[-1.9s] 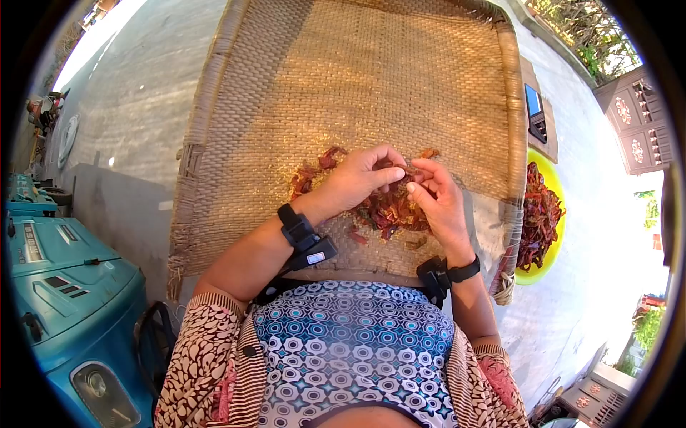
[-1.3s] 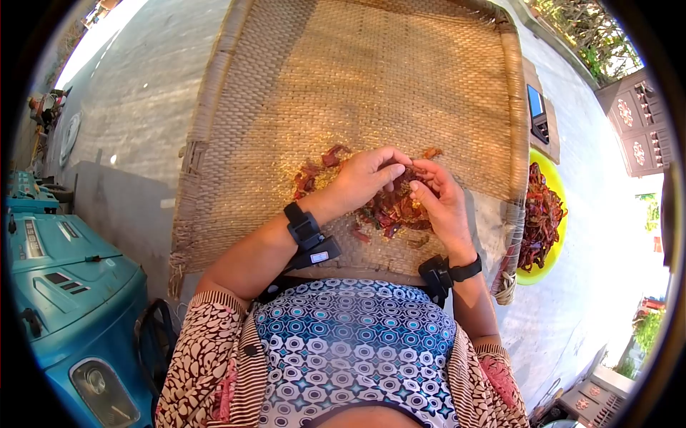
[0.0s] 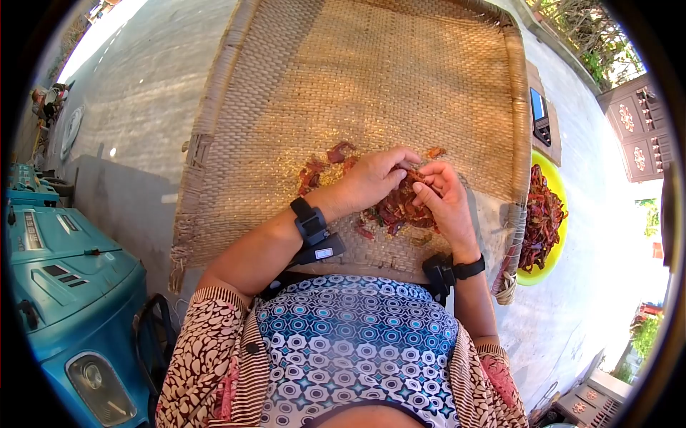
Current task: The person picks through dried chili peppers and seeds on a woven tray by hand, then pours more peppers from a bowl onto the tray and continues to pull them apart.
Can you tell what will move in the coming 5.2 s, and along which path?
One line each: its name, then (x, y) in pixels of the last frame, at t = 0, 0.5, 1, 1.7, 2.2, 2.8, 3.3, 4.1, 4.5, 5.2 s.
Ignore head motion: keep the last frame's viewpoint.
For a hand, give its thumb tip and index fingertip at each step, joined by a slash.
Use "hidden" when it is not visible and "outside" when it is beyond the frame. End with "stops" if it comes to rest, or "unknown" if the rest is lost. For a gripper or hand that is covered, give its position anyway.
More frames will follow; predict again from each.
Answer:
dried chili pepper with stem: (416, 173) (414, 172) (420, 168) (477, 157) (477, 157) (482, 157) (478, 158) (475, 159) stops
right hand: (416, 186)/(421, 171) (417, 184)/(419, 173) (429, 179)/(433, 167) (478, 164)/(482, 158) (480, 165)/(483, 160) (489, 164)/(490, 161) (484, 163)/(486, 160) (478, 165)/(481, 157) (475, 165)/(477, 157) (475, 164)/(476, 159)

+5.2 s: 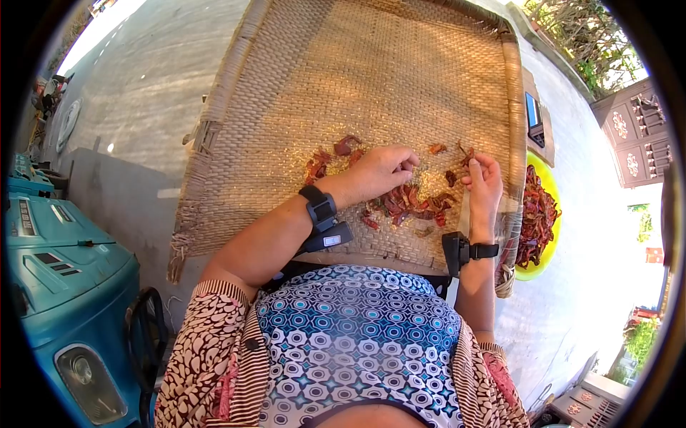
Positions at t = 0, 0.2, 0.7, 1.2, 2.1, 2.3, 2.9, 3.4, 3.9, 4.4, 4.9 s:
small red chili piece: hidden hidden (405, 169) (415, 167) (466, 160) stops
thin orange-red chili piece: hidden hidden hidden hidden (414, 165) (423, 170) (501, 148) hidden hidden hidden hidden
dark red dried chili: hidden hidden hidden hidden hidden hidden (389, 141) (401, 145) (424, 165) (415, 166) (417, 170)
left hand: (410, 175)/(416, 163) (410, 175)/(415, 163) (412, 154)/(418, 148) (413, 150)/(419, 145) (416, 177)/(424, 156) (417, 179)/(427, 149) (390, 149)/(394, 130) (394, 151)/(392, 139) (411, 169)/(412, 158) (415, 174)/(412, 163) (415, 175)/(409, 167)
right hand: (474, 160)/(474, 156) (474, 159)/(478, 152) (473, 159)/(473, 152) (424, 177)/(420, 174) (482, 162)/(471, 155) (419, 176)/(421, 169) (508, 162)/(504, 154) (544, 179)/(540, 161) (446, 164)/(439, 156) (421, 170)/(420, 169) (425, 171)/(423, 173)

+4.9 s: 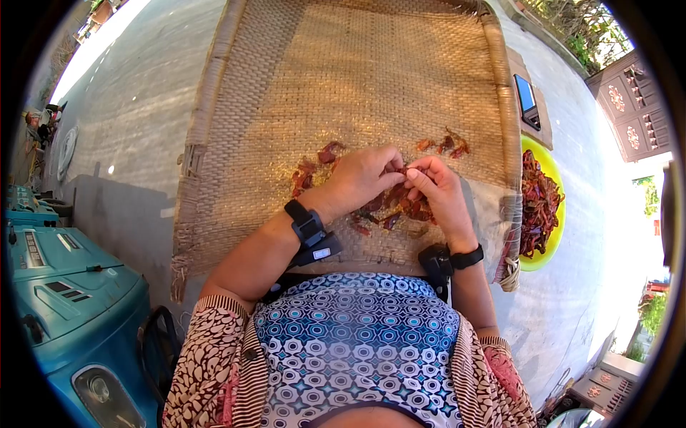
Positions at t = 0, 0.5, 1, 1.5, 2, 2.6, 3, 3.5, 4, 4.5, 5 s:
dark red dried chili: (403, 170) (408, 170) (407, 173) (405, 171) (409, 168) (406, 169) (404, 170) (403, 171) (405, 169) (425, 161) (537, 158)
left hand: (401, 176)/(395, 168) (402, 178)/(398, 167) (399, 179)/(397, 168) (397, 175)/(397, 165) (388, 169)/(389, 161) (384, 163)/(385, 157) (384, 166)/(385, 160) (382, 163)/(382, 155) (384, 172)/(381, 161) (363, 176)/(371, 169) (380, 153)/(385, 146)
right hand: (411, 170)/(410, 173) (418, 168)/(412, 173) (419, 170)/(413, 176) (418, 167)/(412, 168) (422, 165)/(415, 164) (418, 167)/(413, 165) (417, 168)/(411, 166) (416, 169)/(409, 167) (417, 168)/(410, 166) (438, 161)/(428, 156) (539, 169)/(535, 149)

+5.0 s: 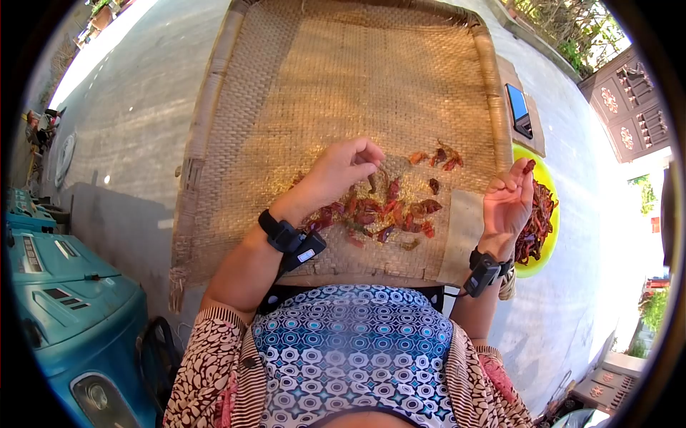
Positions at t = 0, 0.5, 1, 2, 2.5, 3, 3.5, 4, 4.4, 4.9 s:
brownish dried chili: (372, 182) (388, 183) (449, 160) (449, 151) stops
orange dried chili piece: hidden hidden (395, 189) (415, 195) (512, 189) hidden hidden hidden hidden hidden
left hand: (373, 167)/(378, 160) (387, 169)/(391, 161) (395, 197)/(402, 185) (401, 201)/(401, 195) (394, 230)/(403, 221) (395, 236)/(409, 221) (394, 227)/(404, 222) (394, 218)/(403, 215) stops
right hand: (530, 177)/(526, 158) (423, 182)/(418, 175) (461, 170)/(454, 166) (424, 185)/(423, 178) (508, 189)/(501, 172) (465, 175)/(455, 172) (456, 177)/(445, 175) (448, 179)/(440, 176) (446, 178)/(437, 177) (440, 179)/(432, 179)

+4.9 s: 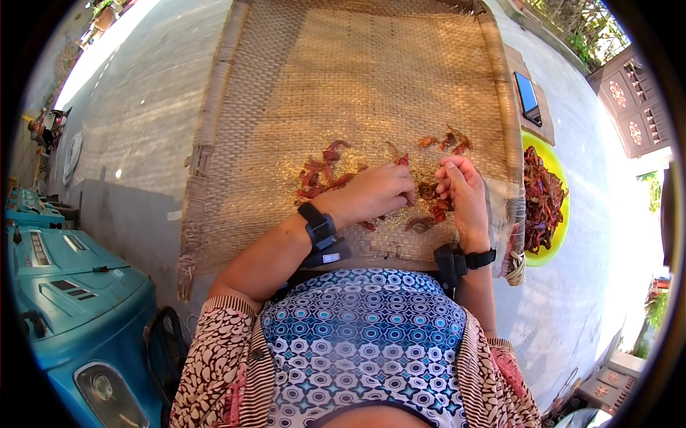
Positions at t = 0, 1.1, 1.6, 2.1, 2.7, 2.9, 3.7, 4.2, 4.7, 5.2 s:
red dried chili piece: hidden hidden hidden hidden (414, 188) (414, 188) (416, 173) (445, 162) hidden hidden
left hand: (404, 203)/(408, 199) (407, 195)/(407, 191) (407, 194)/(408, 189) (404, 194)/(407, 189) (404, 195)/(406, 189) (404, 193)/(407, 188) (411, 173)/(412, 167) (410, 162)/(410, 159) (409, 168)/(414, 160) (408, 167)/(409, 156)
right hand: (450, 163)/(443, 162) (428, 173)/(423, 170) (426, 174)/(423, 171) (426, 174)/(423, 172) (425, 176)/(423, 174) (425, 175)/(423, 172) (416, 180)/(416, 174) (449, 166)/(447, 165) (528, 170)/(522, 158) (413, 177)/(415, 165)

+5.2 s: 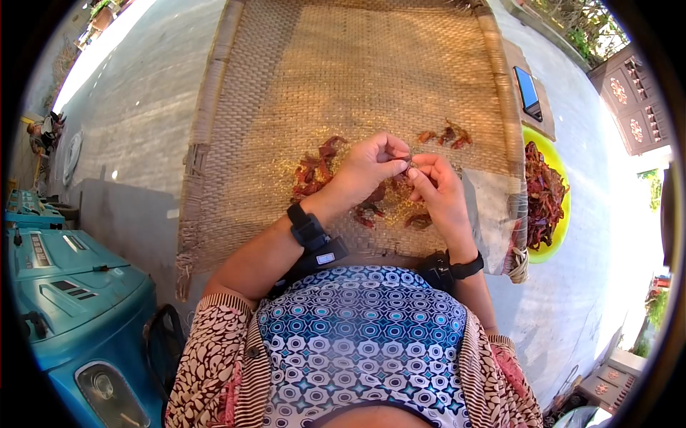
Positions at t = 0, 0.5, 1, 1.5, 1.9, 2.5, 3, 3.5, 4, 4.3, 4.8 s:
slim red dried chili: (408, 162) (410, 163) (509, 149) hidden hidden hidden hidden hidden hidden hidden hidden
handful of dried chili scraps: hidden hidden hidden (436, 136) (428, 138) (394, 166) (396, 162) (428, 156) (460, 150) hidden hidden
left hand: (406, 163)/(407, 152) (408, 167)/(408, 153) (397, 149)/(400, 144) (361, 144)/(360, 129) (363, 165)/(364, 149) (383, 175)/(389, 162) (388, 168)/(390, 156) (398, 160)/(398, 157) (405, 162)/(407, 156) (402, 168)/(407, 163) (405, 176)/(410, 169)
right hand: (411, 173)/(413, 160) (411, 176)/(414, 164) (517, 160)/(512, 153) (465, 142)/(462, 133) (425, 145)/(421, 131) (404, 169)/(400, 155) (403, 170)/(398, 145) (416, 158)/(415, 143) (467, 139)/(462, 134) (550, 154)/(535, 136) (465, 154)/(460, 143)

